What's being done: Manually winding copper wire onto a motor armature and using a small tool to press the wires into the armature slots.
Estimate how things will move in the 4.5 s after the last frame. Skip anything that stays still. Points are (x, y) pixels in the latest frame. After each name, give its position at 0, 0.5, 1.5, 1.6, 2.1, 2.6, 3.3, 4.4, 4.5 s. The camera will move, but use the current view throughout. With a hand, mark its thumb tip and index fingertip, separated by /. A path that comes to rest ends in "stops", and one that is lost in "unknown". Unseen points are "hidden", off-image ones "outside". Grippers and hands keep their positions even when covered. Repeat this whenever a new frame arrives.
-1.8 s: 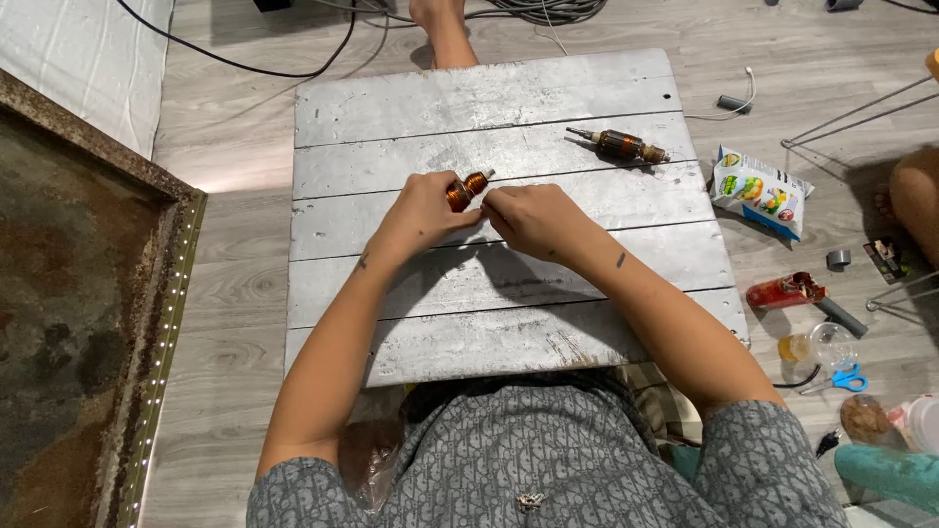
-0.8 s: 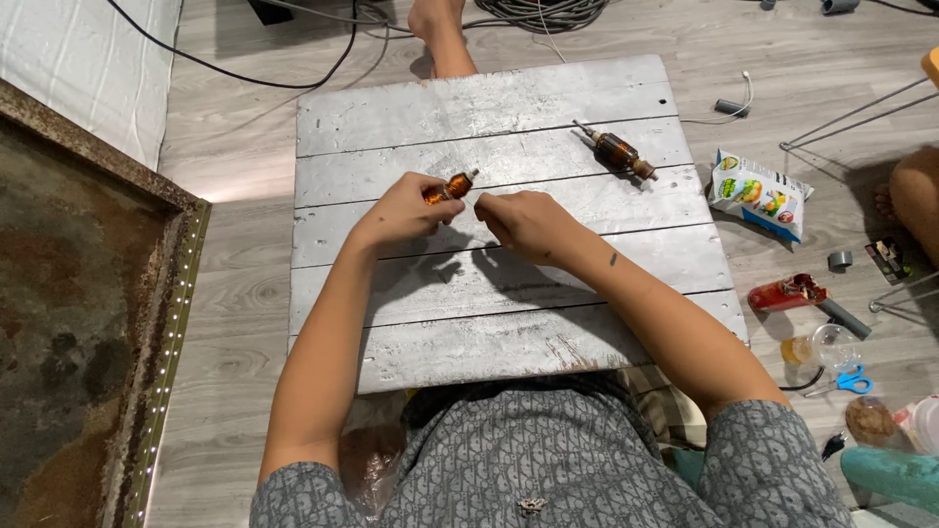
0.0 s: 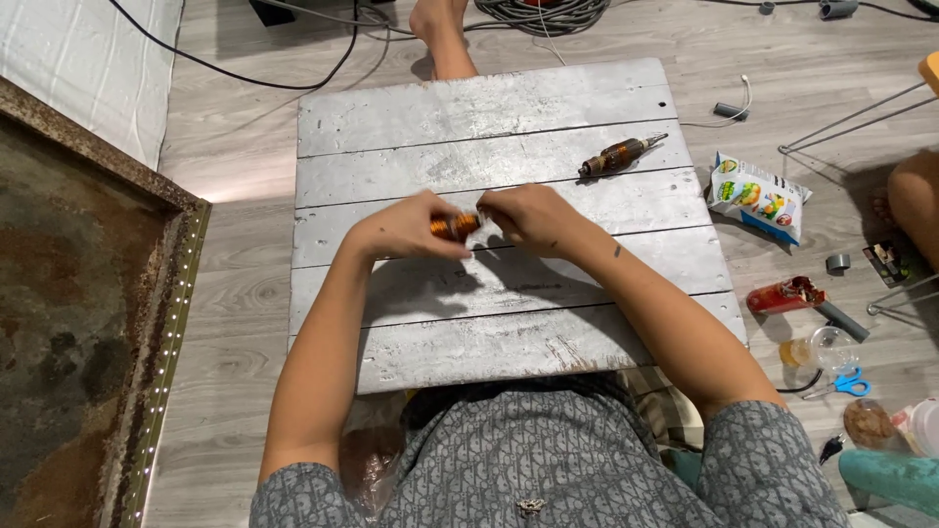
armature with bright copper windings: (452, 226) (449, 190) (455, 237) (464, 254) (442, 202) (457, 239) (441, 195) (331, 156) (326, 152)
left hand: (473, 253)/(459, 247) (472, 218)/(450, 218) (475, 267)/(470, 257) (478, 286)/(469, 275) (463, 231)/(441, 227) (458, 269)/(449, 257) (457, 208)/(444, 221) (339, 143)/(345, 164) (332, 137)/(341, 159)
right hand: (495, 206)/(484, 206) (482, 212)/(479, 216) (496, 226)/(506, 246) (506, 230)/(509, 248) (483, 224)/(481, 237) (499, 223)/(478, 221) (500, 196)/(499, 198) (630, 78)/(669, 120) (630, 77)/(666, 116)

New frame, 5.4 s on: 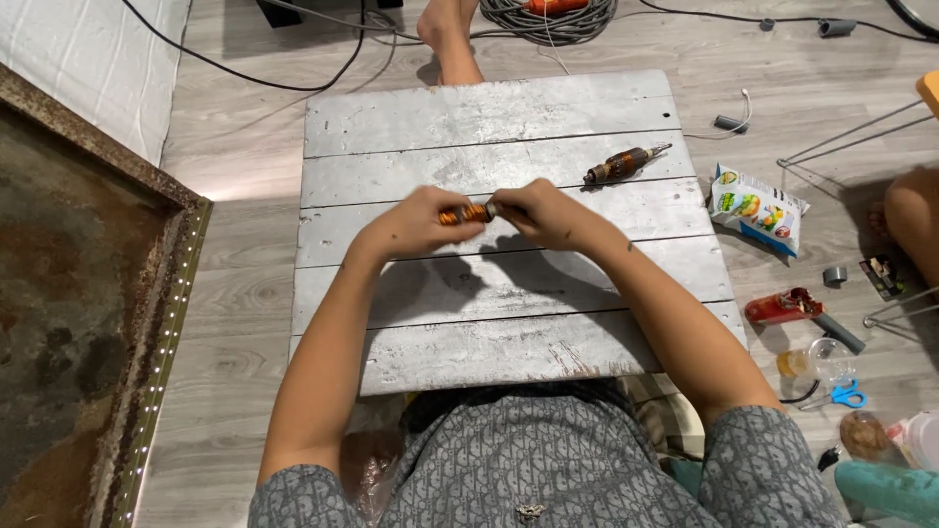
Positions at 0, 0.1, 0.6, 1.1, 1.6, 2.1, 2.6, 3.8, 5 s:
armature with bright copper windings: (462, 214) (479, 245) (460, 233) (458, 224) (455, 223) (458, 211) (456, 205) (459, 211) (476, 226)
left hand: (482, 229)/(468, 236) (487, 262)/(468, 265) (468, 254)/(463, 252) (459, 253)/(469, 239) (457, 251)/(459, 242) (464, 235)/(465, 220) (460, 231)/(459, 215) (464, 236)/(467, 222) (478, 250)/(486, 238)
right hand: (495, 210)/(500, 218) (500, 201)/(506, 212) (502, 215)/(491, 220) (504, 225)/(494, 225) (491, 231)/(482, 243) (500, 239)/(489, 248) (496, 247)/(482, 248) (505, 251)/(490, 255) (513, 255)/(519, 271)

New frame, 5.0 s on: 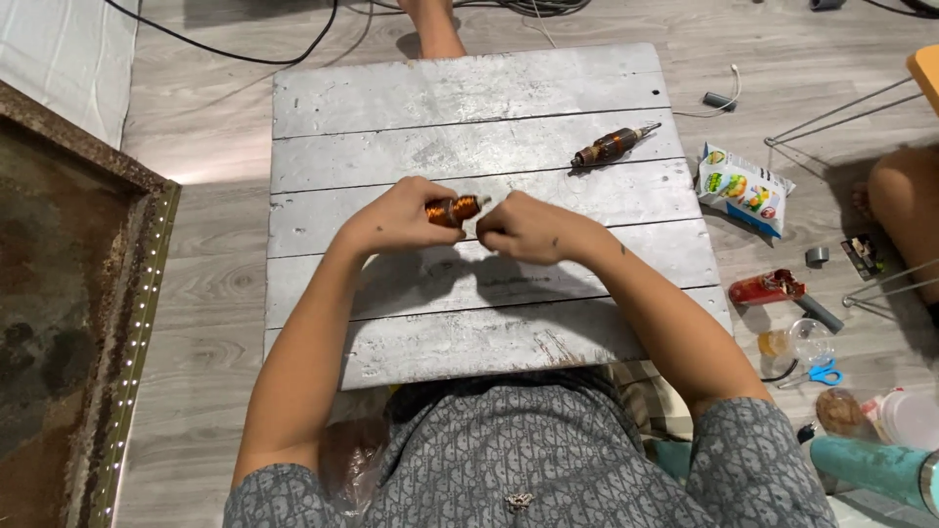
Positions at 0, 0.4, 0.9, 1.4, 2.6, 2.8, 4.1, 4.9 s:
armature with bright copper windings: (449, 210) (453, 225) (430, 222) (438, 220) (420, 195) (440, 237) (442, 207) (457, 227)
dark armature with long shaft: (613, 145) (613, 145) (613, 145) (613, 145) (613, 145) (613, 145) (577, 143) (507, 131)
left hand: (452, 235)/(460, 222) (454, 248)/(450, 244) (427, 247)/(425, 241) (439, 243)/(434, 232) (424, 222)/(423, 218) (435, 262)/(432, 259) (451, 230)/(433, 228) (456, 250)/(448, 240)
right hand: (488, 239)/(495, 255) (469, 246)/(468, 254) (456, 248)/(453, 260) (465, 235)/(449, 240) (470, 220)/(459, 225) (483, 200)/(469, 209) (477, 204)/(466, 207) (475, 177)/(475, 190)

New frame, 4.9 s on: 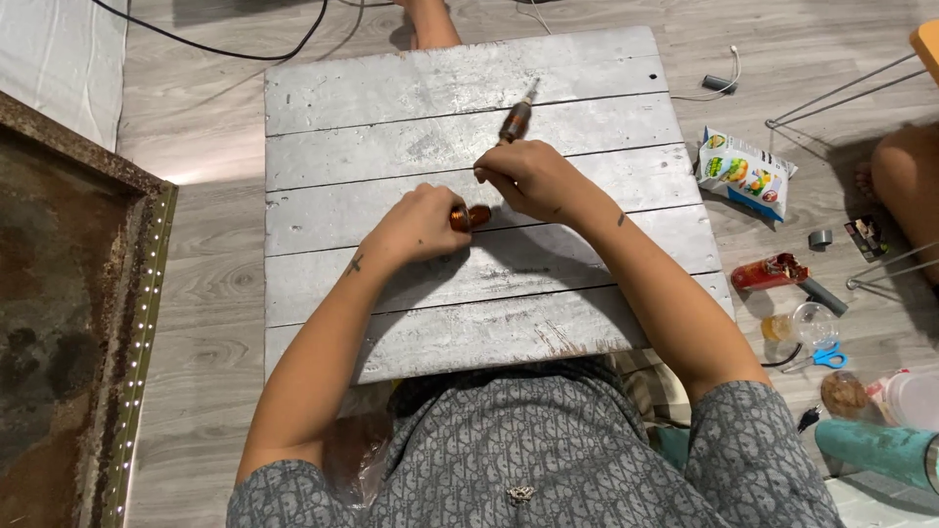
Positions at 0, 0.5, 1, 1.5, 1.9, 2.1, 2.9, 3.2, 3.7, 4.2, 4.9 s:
armature with bright copper windings: (465, 219) (436, 202) (430, 174) (445, 188) (454, 239) (448, 221) (434, 179) (445, 227) (433, 194) (439, 219) (468, 249)
dark armature with long shaft: (516, 120) (449, 130) (445, 132) (448, 138) (448, 138) (443, 142) (437, 139) (436, 142) (437, 141) (447, 139) (479, 133)
left hand: (464, 242)/(456, 232) (445, 225)/(452, 220) (458, 192)/(441, 192) (454, 212)/(443, 209) (449, 260)/(456, 258) (451, 245)/(442, 242) (451, 198)/(430, 204) (441, 250)/(455, 244) (446, 219)/(432, 219) (434, 241)/(425, 238) (459, 268)/(460, 260)
right hand: (483, 167)/(483, 181) (481, 180)/(477, 189) (484, 204)/(456, 208) (479, 212)/(476, 221) (490, 185)/(481, 191) (474, 216)/(470, 214) (469, 222)/(469, 229) (483, 201)/(478, 201) (468, 216)/(465, 225) (458, 205)/(463, 208) (480, 184)/(479, 189)

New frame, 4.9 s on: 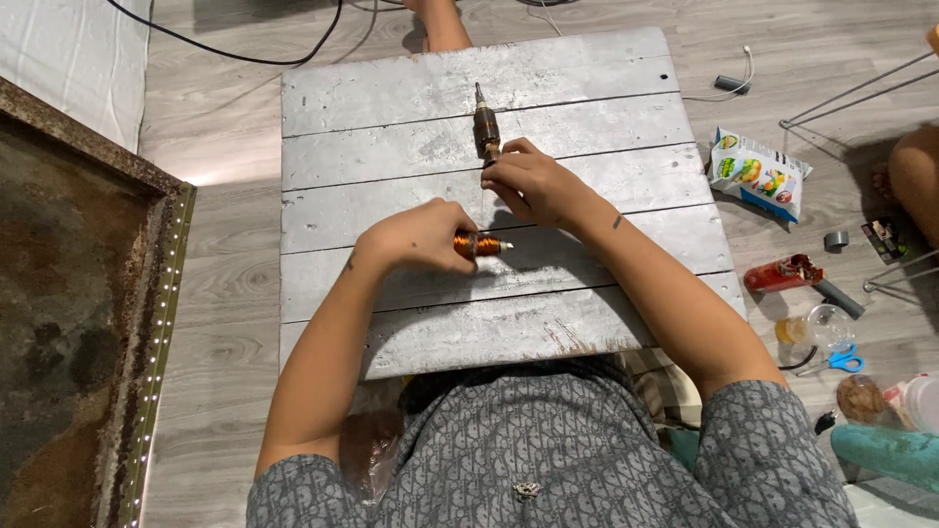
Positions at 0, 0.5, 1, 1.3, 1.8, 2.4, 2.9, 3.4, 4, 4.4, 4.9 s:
armature with bright copper windings: (474, 245) (429, 187) (442, 166) (459, 227) (448, 172) (443, 194) (452, 219) (459, 220) (470, 206) (466, 197) (478, 184)
dark armature with long shaft: (486, 129) (466, 131) (456, 131) (450, 141) (452, 135) (448, 138) (453, 139) (456, 152) (548, 106) (551, 120) (542, 127)
left hand: (465, 264)/(467, 256) (447, 210)/(451, 202) (455, 187)/(444, 178) (458, 246)/(461, 239) (454, 194)/(446, 184) (458, 217)/(448, 215) (459, 242)/(448, 239) (472, 238)/(450, 248) (481, 224)/(460, 223) (482, 211)/(468, 204) (483, 199)/(464, 186)
right hand: (487, 179)/(485, 184) (484, 183)/(487, 193) (484, 194)/(487, 205) (481, 183)/(485, 191) (473, 185)/(464, 186) (472, 191)/(472, 195) (482, 207)/(474, 205) (475, 160)/(445, 129) (546, 115)/(545, 90) (513, 203)/(499, 194) (509, 163)/(521, 171)

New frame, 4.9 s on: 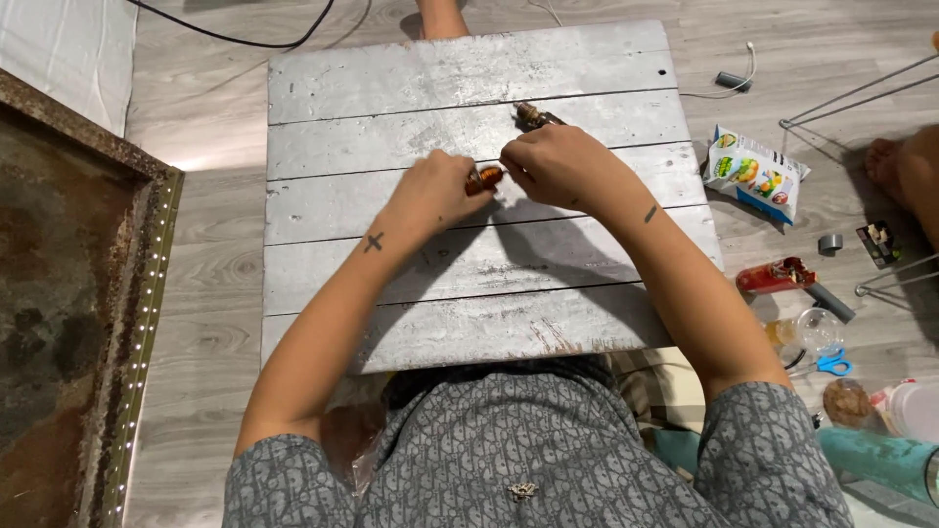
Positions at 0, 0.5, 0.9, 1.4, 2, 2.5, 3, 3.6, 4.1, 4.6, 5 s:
armature with bright copper windings: (480, 180) (454, 146) (475, 213) (487, 236) (471, 257) (481, 272) (483, 265) (484, 240) (483, 261) (487, 268) (477, 203)
dark armature with long shaft: (546, 125) (542, 110) (508, 95) (485, 88) (472, 93) (454, 97) (434, 100) stops
left hand: (484, 196)/(466, 183) (469, 168)/(456, 165) (462, 235)/(458, 229) (468, 254)/(464, 253) (457, 276)/(458, 260) (463, 294)/(464, 274) (464, 285)/(466, 271) (475, 260)/(470, 253) (462, 280)/(464, 262) (468, 286)/(468, 273) (468, 225)/(464, 204)
right hand: (511, 160)/(523, 169) (495, 163)/(485, 180) (523, 167)/(516, 171) (518, 189)/(510, 204) (499, 219)/(497, 224) (508, 218)/(508, 224) (514, 230)/(498, 233) (512, 257)/(522, 275) (518, 224)/(513, 233) (514, 224)/(506, 235) (501, 242)/(500, 264)

